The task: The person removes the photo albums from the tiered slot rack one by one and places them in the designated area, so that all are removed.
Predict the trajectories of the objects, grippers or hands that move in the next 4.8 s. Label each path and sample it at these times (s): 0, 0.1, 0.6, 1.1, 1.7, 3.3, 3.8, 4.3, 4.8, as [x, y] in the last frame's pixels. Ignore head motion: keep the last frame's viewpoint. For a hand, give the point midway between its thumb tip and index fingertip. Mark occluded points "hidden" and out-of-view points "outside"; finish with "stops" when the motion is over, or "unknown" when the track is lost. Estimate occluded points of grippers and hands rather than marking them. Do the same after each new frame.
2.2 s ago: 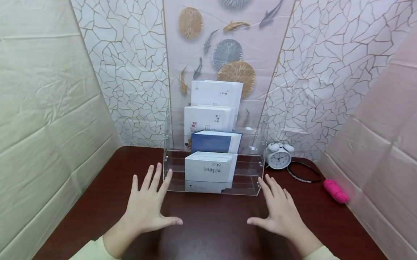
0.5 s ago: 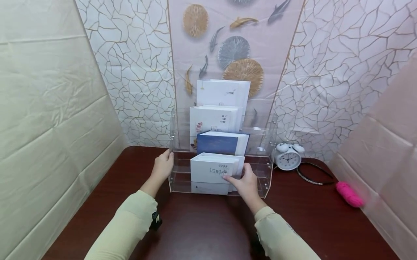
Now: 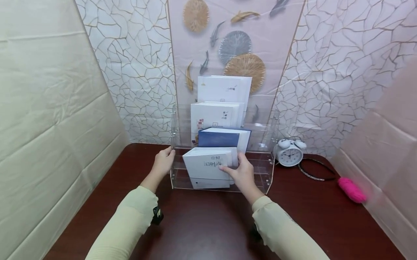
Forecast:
white photo album with black calligraphy: [210, 168] [206, 167] [203, 163] [215, 149] [323, 149] [322, 201] [322, 199] [319, 198] [325, 198]
right hand: [229, 162] [225, 160] [222, 156] [236, 141] [345, 153] [342, 209] [340, 210] [336, 205] [323, 173]

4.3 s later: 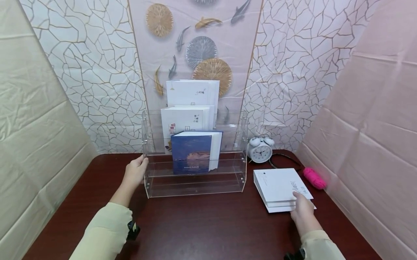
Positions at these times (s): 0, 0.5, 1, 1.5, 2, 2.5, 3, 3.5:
blue photo album: [195, 153] [195, 153] [195, 153] [195, 153] [194, 153] [189, 150] [186, 144] [196, 135]
right hand: [301, 193] [288, 166] [237, 133] [220, 138] [213, 149] [209, 143] [205, 134] [217, 125]

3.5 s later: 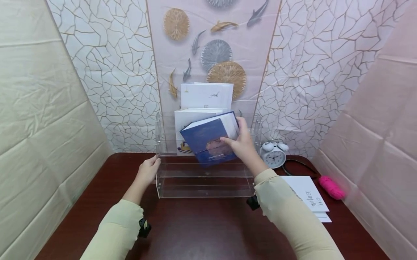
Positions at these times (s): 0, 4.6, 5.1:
blue photo album: [210, 139] [319, 231] [319, 231]

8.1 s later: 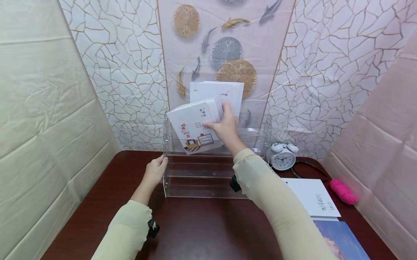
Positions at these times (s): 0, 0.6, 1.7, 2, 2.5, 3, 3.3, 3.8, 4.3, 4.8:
white photo album with yellow armchair drawing: [196, 127] [192, 123] [204, 111] [209, 109] [228, 106] [258, 108] [263, 132] [256, 186] [257, 226] [256, 231]
right hand: [215, 116] [207, 110] [225, 98] [231, 98] [250, 97] [281, 102] [288, 125] [279, 171] [275, 203] [272, 211]

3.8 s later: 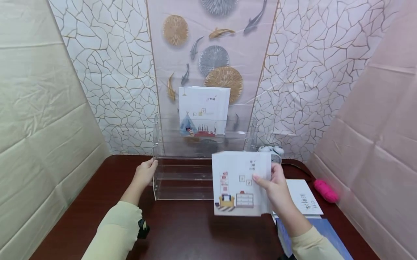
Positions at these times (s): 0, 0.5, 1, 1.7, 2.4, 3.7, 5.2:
white photo album with yellow armchair drawing: [241, 183] [243, 223] [243, 229] [242, 231] [243, 229] [240, 226] [240, 226]
right hand: [263, 170] [261, 201] [258, 209] [259, 214] [259, 215] [243, 120] [217, 100]

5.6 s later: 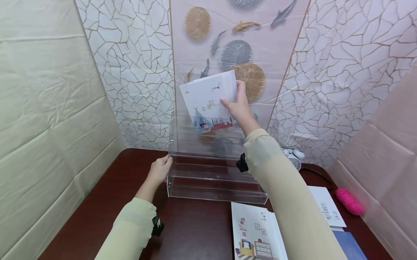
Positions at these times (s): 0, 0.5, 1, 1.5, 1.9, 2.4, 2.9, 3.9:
white photo album with blue tent drawing: [210, 102] [213, 88] [232, 81] [219, 152] [204, 190] [198, 216] [194, 230] [193, 231]
right hand: [231, 91] [236, 78] [260, 78] [245, 147] [228, 179] [221, 200] [222, 215] [219, 219]

